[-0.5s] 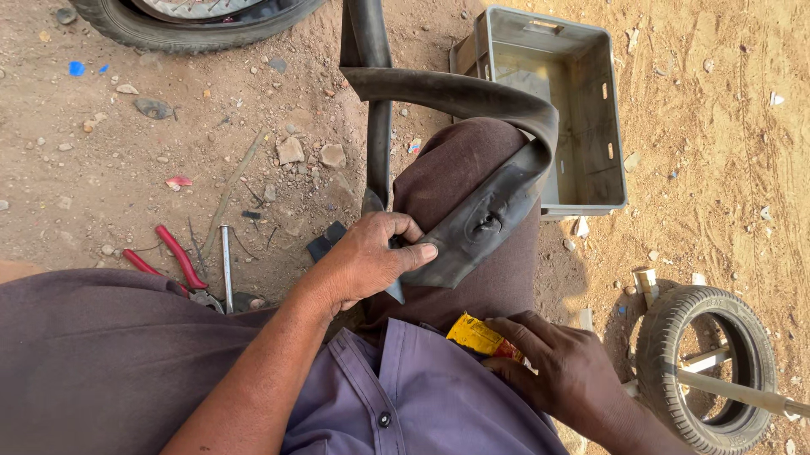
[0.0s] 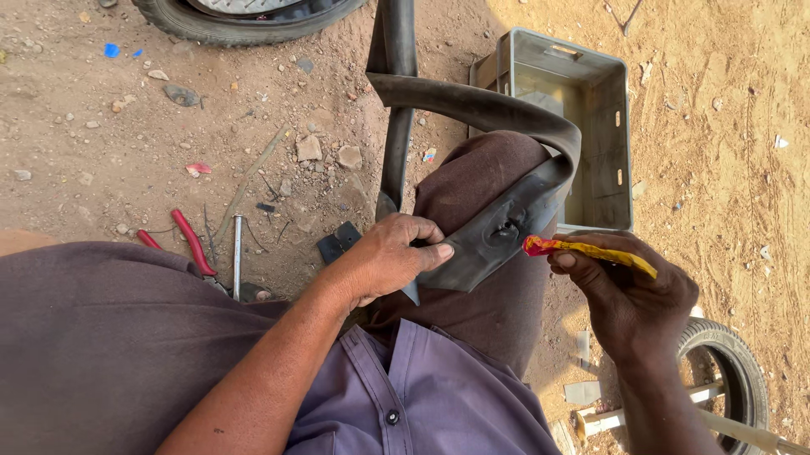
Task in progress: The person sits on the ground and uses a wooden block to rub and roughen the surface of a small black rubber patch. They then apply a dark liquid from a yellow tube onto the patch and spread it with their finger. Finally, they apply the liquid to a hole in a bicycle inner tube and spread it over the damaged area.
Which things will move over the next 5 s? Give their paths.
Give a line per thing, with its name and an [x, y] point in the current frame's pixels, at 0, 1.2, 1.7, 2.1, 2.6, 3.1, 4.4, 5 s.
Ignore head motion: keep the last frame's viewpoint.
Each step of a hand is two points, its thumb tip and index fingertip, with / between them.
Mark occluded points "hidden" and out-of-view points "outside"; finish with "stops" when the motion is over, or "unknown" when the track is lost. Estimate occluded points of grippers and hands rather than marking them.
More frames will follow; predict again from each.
yellow and red glue tube: [589, 252] [486, 344] [488, 348] [488, 348] [488, 348] [488, 348] [497, 357] [569, 201]
right hand: [564, 258]/[572, 240] [508, 347]/[505, 310] [505, 301]/[504, 230] [503, 293]/[503, 221] [493, 291]/[490, 220] [502, 289]/[500, 222] [522, 352]/[518, 329] [553, 205]/[582, 202]

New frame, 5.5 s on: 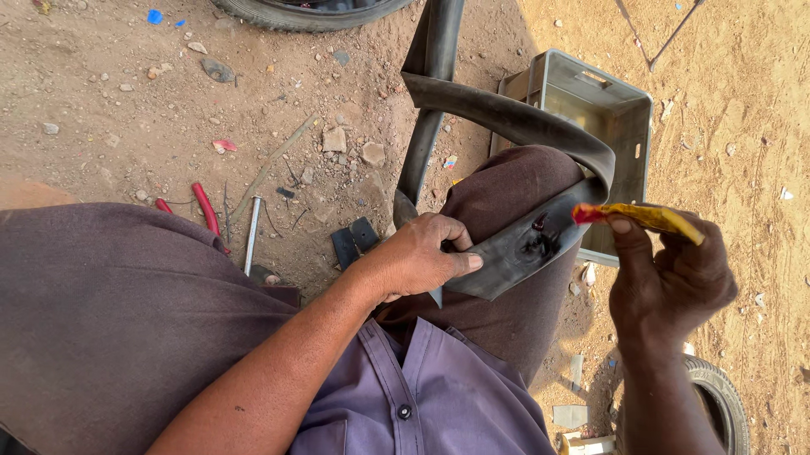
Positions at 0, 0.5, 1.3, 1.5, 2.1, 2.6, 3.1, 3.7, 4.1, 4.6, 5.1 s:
yellow and red glue tube: [635, 217] [527, 343] [527, 343] [527, 343] [527, 343] [527, 343] [527, 343] [527, 343] [527, 343] [527, 343] [518, 321]
black bicycle inner tube: [567, 202] [570, 206] [564, 201] [567, 206] [567, 203] [565, 207] [568, 205] [554, 208] [546, 208] [570, 193] [599, 193]
small black rubber patch: [437, 296] [435, 294] [433, 294] [433, 298] [435, 293] [433, 296] [438, 293] [425, 292] [432, 285] [488, 258] [380, 197]
left hand: [481, 266]/[466, 266] [475, 262]/[460, 268] [472, 261]/[461, 263] [472, 260]/[461, 263] [473, 262]/[461, 264] [474, 261]/[462, 266] [477, 263]/[464, 262] [464, 256]/[455, 260] [474, 253]/[462, 261] [519, 221]/[510, 221] [388, 141]/[402, 164]
right hand: [611, 229]/[631, 219] [537, 318]/[552, 270] [530, 289]/[529, 225] [535, 287]/[535, 221] [526, 285]/[527, 218] [527, 298]/[527, 235] [518, 283]/[527, 217] [512, 296]/[529, 239] [634, 312]/[631, 275] [523, 328]/[524, 332] [486, 327]/[502, 333]

